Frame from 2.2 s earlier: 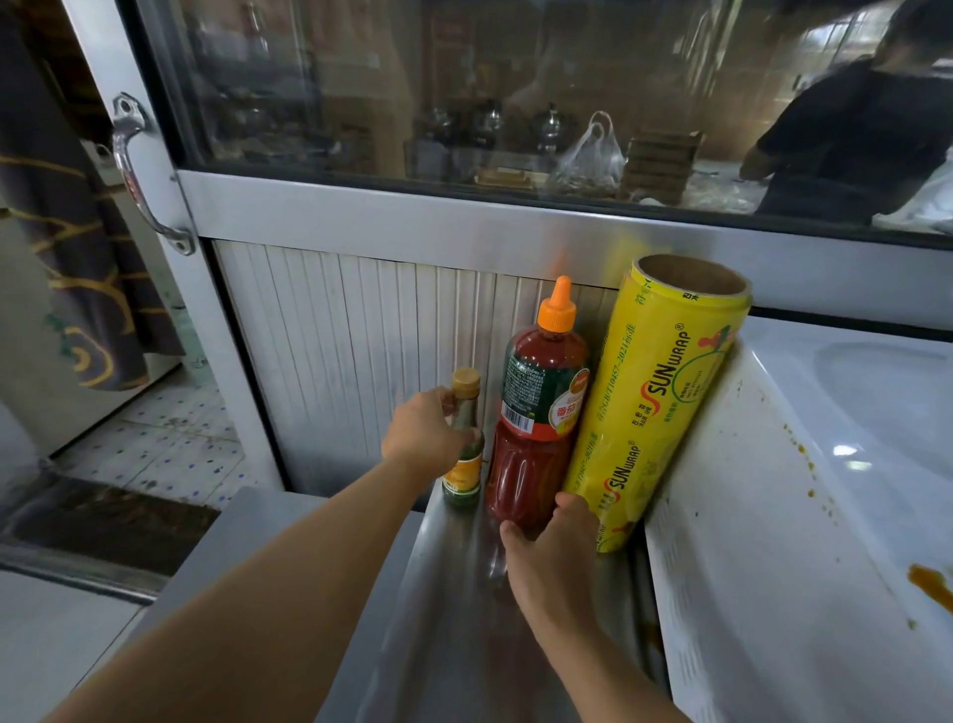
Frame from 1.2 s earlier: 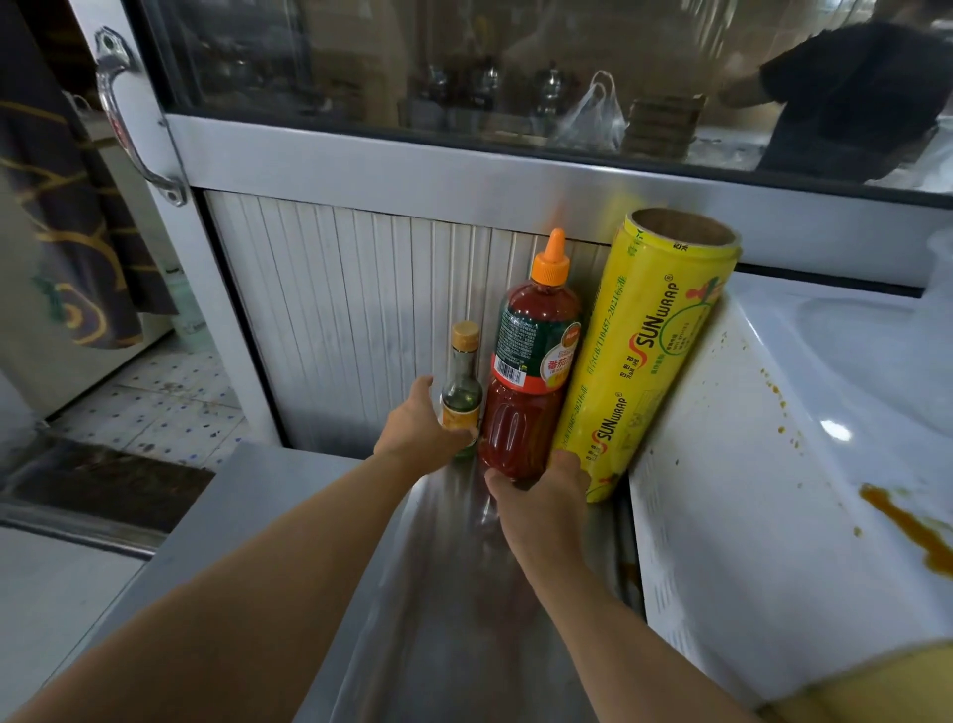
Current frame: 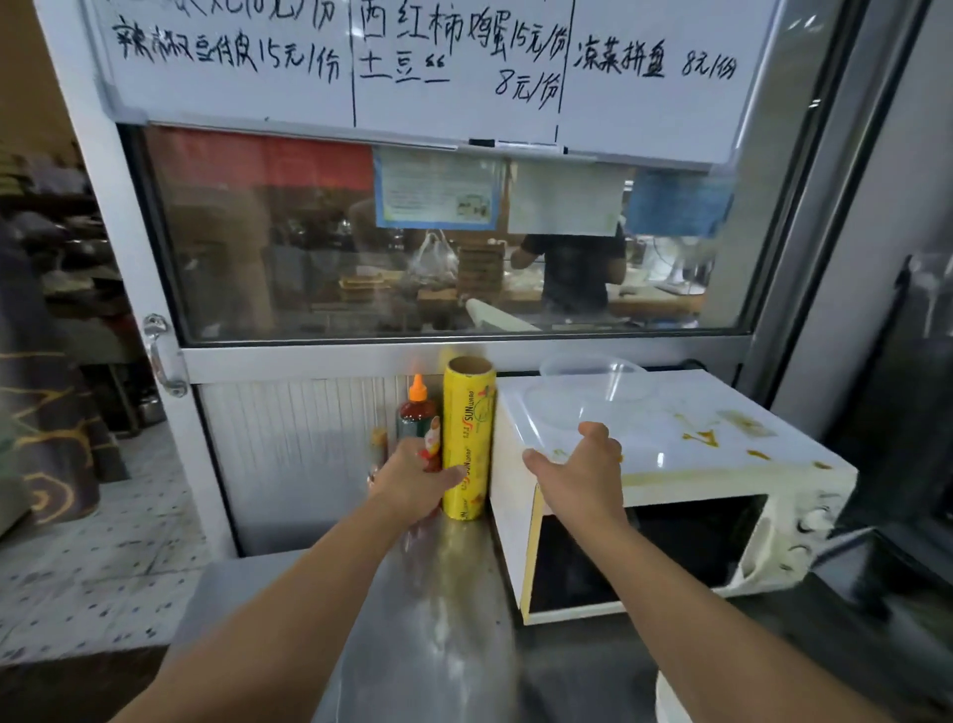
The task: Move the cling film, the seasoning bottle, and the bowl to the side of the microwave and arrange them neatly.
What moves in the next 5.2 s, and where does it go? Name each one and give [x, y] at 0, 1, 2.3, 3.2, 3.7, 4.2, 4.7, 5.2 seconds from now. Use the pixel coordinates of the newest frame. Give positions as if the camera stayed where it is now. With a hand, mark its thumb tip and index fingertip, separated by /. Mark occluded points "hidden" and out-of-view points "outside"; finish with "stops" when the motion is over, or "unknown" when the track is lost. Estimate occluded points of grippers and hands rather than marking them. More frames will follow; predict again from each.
clear plastic bowl: [593, 391] [569, 392] [549, 452] [555, 653] [532, 678] [537, 687] [574, 720] outside
white bowl: [673, 701] [673, 701] [673, 701] [673, 701] [673, 701] [700, 693] [633, 631] [581, 717]
left hand: [464, 467]/[436, 452] [590, 375]/[545, 387] [546, 481]/[523, 464] [538, 715]/[529, 699] outside/[509, 700] outside/[518, 714] outside outside
right hand: [525, 446]/[579, 419] [699, 434]/[732, 419] [726, 506]/[748, 477] outside/[830, 682] outside outside [725, 668]/[711, 658] [675, 718]/[662, 690]

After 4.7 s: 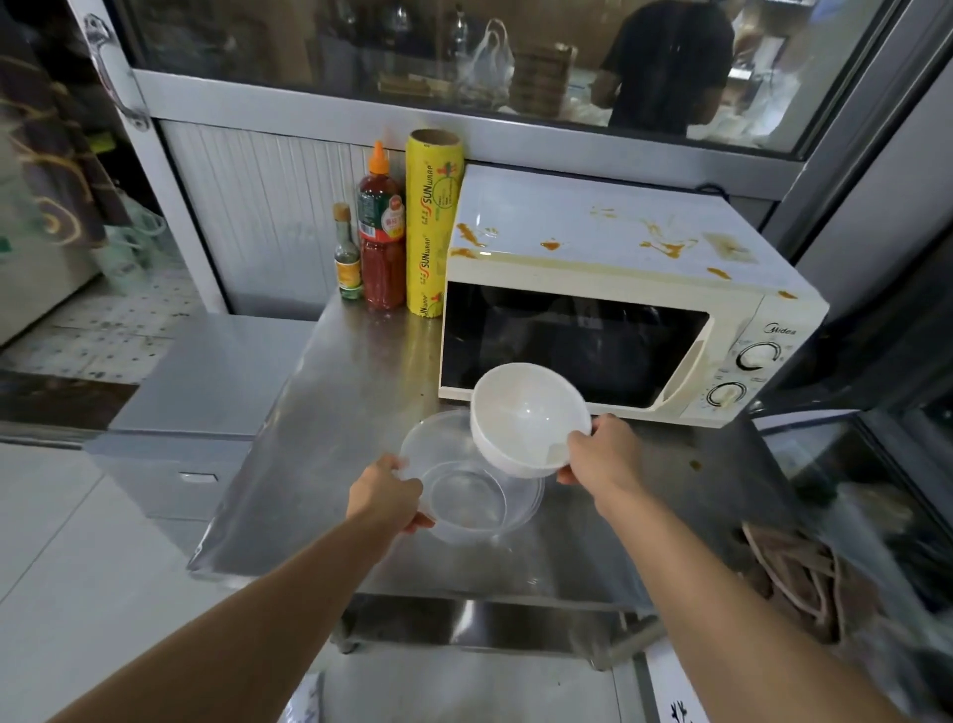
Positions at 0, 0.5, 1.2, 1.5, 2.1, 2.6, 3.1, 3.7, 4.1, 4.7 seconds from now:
clear plastic bowl: [469, 480] [456, 488] [464, 484] [461, 475] [392, 412] [343, 335] [348, 305] [354, 313] stops
white bowl: [530, 419] [463, 472] [465, 487] [464, 476] [395, 408] [346, 332] [351, 305] stops
left hand: [414, 481]/[405, 458] [408, 481]/[401, 466] [402, 494]/[401, 476] [398, 484]/[397, 465] [309, 431]/[327, 416] [267, 335]/[279, 334] [301, 305]/[307, 302] [308, 308]/[316, 305] [314, 311]/[313, 305] [321, 299]/[297, 287]
right hand: [579, 441]/[574, 435] [523, 472]/[525, 454] [528, 483]/[543, 473] [533, 491]/[532, 475] [468, 409]/[467, 405] [407, 341]/[412, 337] [389, 306]/[399, 305] [389, 316]/[399, 312] [384, 317]/[400, 307] [355, 293]/[408, 264]

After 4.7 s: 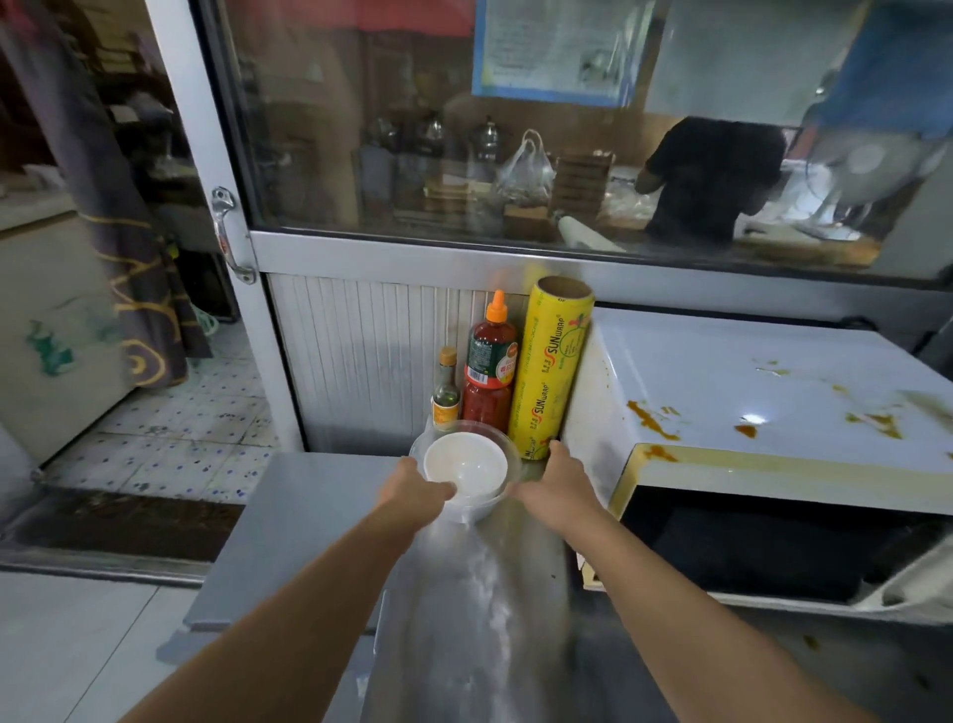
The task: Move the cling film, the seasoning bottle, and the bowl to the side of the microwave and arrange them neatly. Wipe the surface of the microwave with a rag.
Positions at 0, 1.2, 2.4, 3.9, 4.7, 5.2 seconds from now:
brown rag: outside outside outside outside outside [785, 449]
left hand: [454, 481]/[418, 460] outside/[745, 674] outside outside outside [656, 507]/[622, 452]
right hand: [503, 482]/[551, 435] outside outside outside outside [869, 447]/[807, 373]

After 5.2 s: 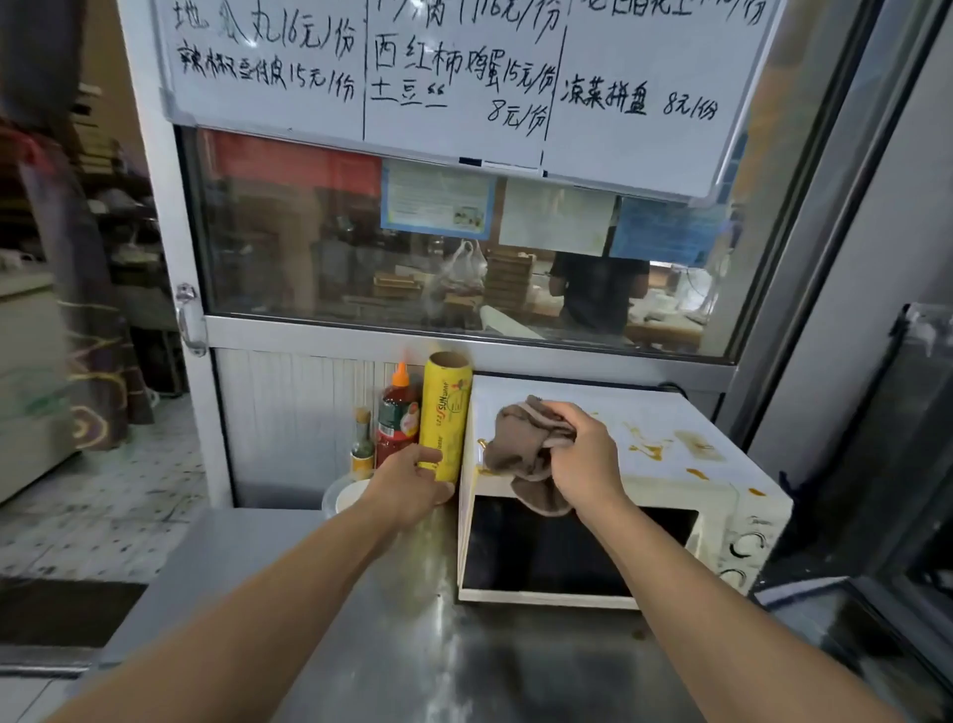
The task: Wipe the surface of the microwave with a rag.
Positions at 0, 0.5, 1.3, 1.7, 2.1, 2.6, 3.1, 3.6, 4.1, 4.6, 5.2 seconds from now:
brown rag: [532, 450] [514, 439] [588, 453] [509, 453] [507, 440] [513, 449] [543, 448] [510, 415] [510, 414] [543, 427] [511, 397]
left hand: [452, 486]/[441, 457] [438, 474]/[433, 452] [473, 477]/[480, 454] [461, 488]/[470, 454] [460, 479]/[466, 448] [465, 465]/[457, 446] [476, 468]/[477, 448] [475, 458]/[481, 435] [475, 452]/[478, 431] [479, 448]/[479, 428] [479, 431]/[477, 410]
right hand: [564, 443]/[534, 403] [472, 430]/[478, 406] [565, 451]/[569, 432] [478, 456]/[477, 438] [481, 440]/[479, 432] [479, 454]/[472, 438] [513, 451]/[515, 431] [484, 421]/[480, 413] [486, 428]/[477, 418] [529, 440]/[516, 419] [490, 405]/[482, 396]

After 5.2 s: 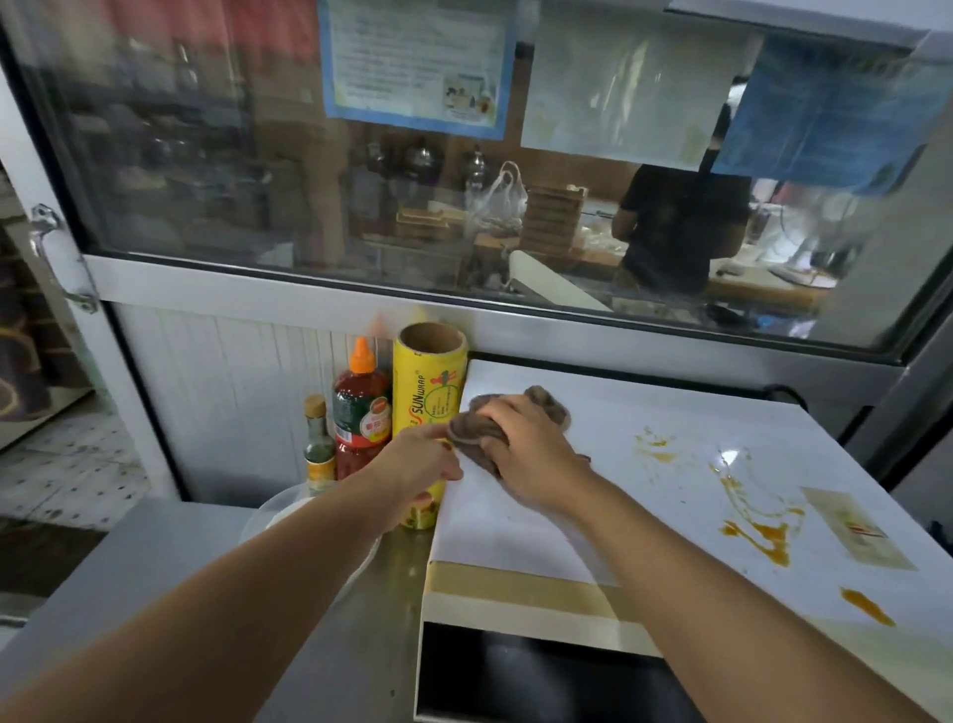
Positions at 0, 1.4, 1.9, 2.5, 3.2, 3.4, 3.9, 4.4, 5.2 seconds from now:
brown rag: [511, 428] [539, 378] [650, 391] [631, 412] [672, 463] [752, 487] [784, 542] [813, 598] [633, 580]
left hand: [458, 473]/[462, 428] [451, 435]/[456, 406] [487, 424]/[507, 389] [518, 430]/[529, 400] [529, 480]/[552, 445] [554, 504]/[584, 466] [546, 545]/[564, 494] [517, 592]/[544, 529] [491, 595]/[533, 509]
right hand: [482, 426]/[473, 406] [513, 379]/[511, 363] [620, 386]/[622, 378] [605, 410]/[597, 390] [647, 464]/[637, 436] [711, 481]/[707, 450] [738, 536]/[733, 490] [765, 597]/[760, 543] [590, 623]/[594, 548]

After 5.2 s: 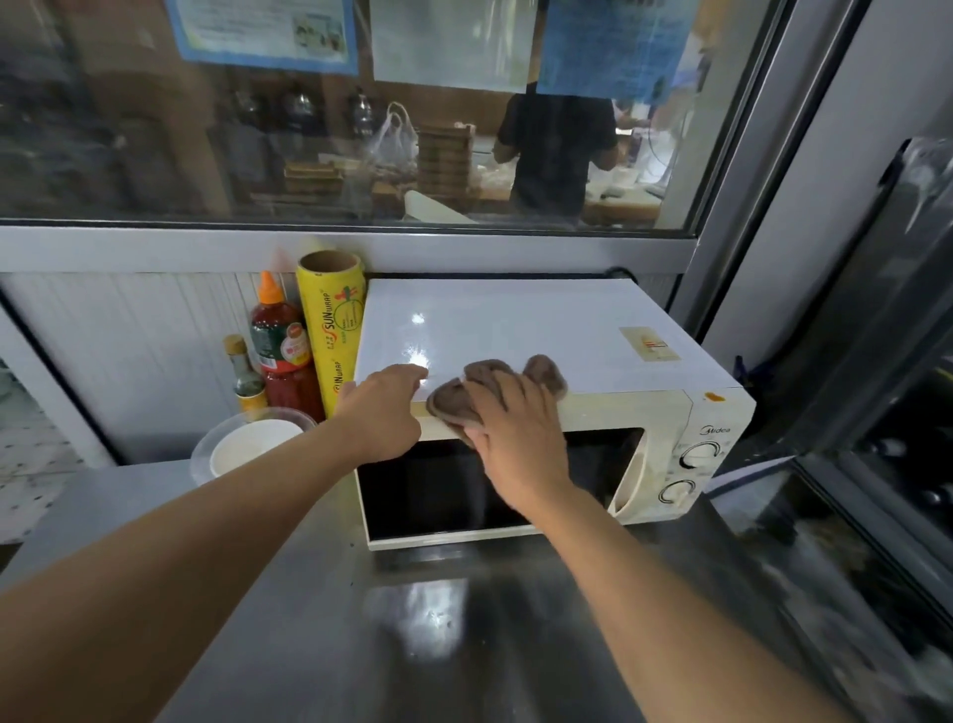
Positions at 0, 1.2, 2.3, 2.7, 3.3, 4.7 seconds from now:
brown rag: [496, 392] [538, 394] [512, 397] [531, 396] [685, 390] [578, 325]
left hand: [399, 420]/[424, 364] [357, 449]/[373, 384] [378, 441]/[372, 383] [457, 417]/[449, 375] [544, 365]/[555, 354] [513, 331]/[532, 319]
right hand: [470, 425]/[469, 379] [506, 427]/[515, 381] [487, 433]/[491, 384] [506, 430]/[507, 383] [669, 391]/[659, 365] [551, 331]/[552, 330]

